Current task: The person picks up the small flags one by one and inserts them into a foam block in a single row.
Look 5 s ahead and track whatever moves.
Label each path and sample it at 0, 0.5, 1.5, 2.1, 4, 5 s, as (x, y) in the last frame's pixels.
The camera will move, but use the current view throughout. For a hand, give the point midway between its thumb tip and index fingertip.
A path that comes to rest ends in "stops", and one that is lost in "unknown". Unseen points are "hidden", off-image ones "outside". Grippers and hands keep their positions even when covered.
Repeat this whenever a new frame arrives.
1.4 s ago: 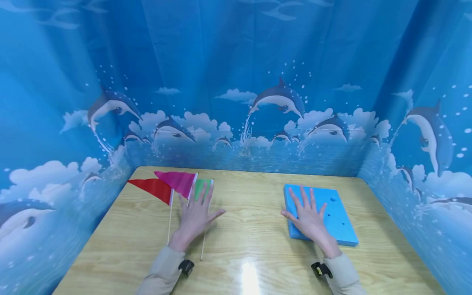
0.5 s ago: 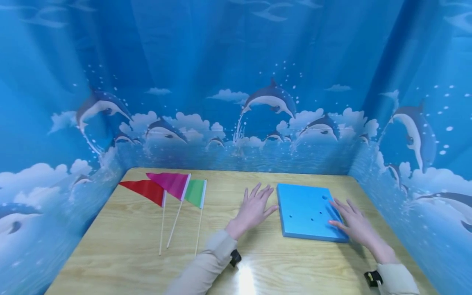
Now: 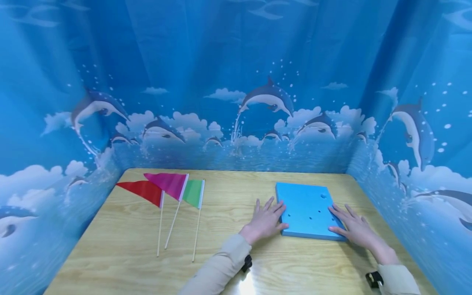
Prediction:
blue foam block: (308, 211) (300, 210) (270, 208) (250, 209) (244, 214) (244, 214)
green flag: (197, 202) (197, 202) (197, 202) (197, 202) (202, 200) (223, 166)
right hand: (328, 218) (321, 217) (290, 216) (273, 217) unknown

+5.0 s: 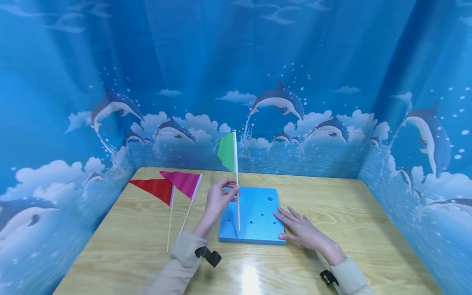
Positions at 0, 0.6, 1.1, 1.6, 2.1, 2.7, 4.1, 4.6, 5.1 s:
green flag: (232, 166) (269, 168) (278, 174) (278, 176) stops
pink flag: (190, 193) (190, 193) (190, 193) (190, 193) (190, 193) (190, 193) (191, 193) (190, 190) (203, 165)
left hand: (238, 186) (274, 188) (279, 194) (280, 196) (281, 196) (240, 183) (187, 213) (189, 208) (209, 185)

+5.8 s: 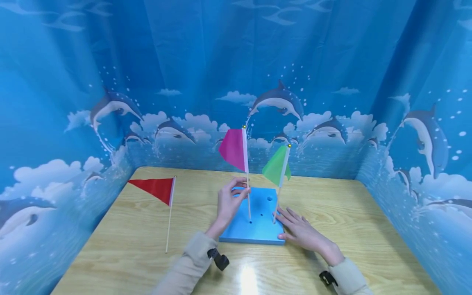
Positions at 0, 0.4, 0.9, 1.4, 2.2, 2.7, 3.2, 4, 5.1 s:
pink flag: (242, 165) (249, 172) (250, 177) stops
red flag: (167, 197) (167, 197) (167, 197) (167, 197) (167, 197) (167, 197) (168, 196) (177, 188) (218, 164)
left hand: (248, 185) (253, 193) (253, 199) (247, 195) (190, 187) (170, 201) (170, 215) (178, 207) (225, 185)

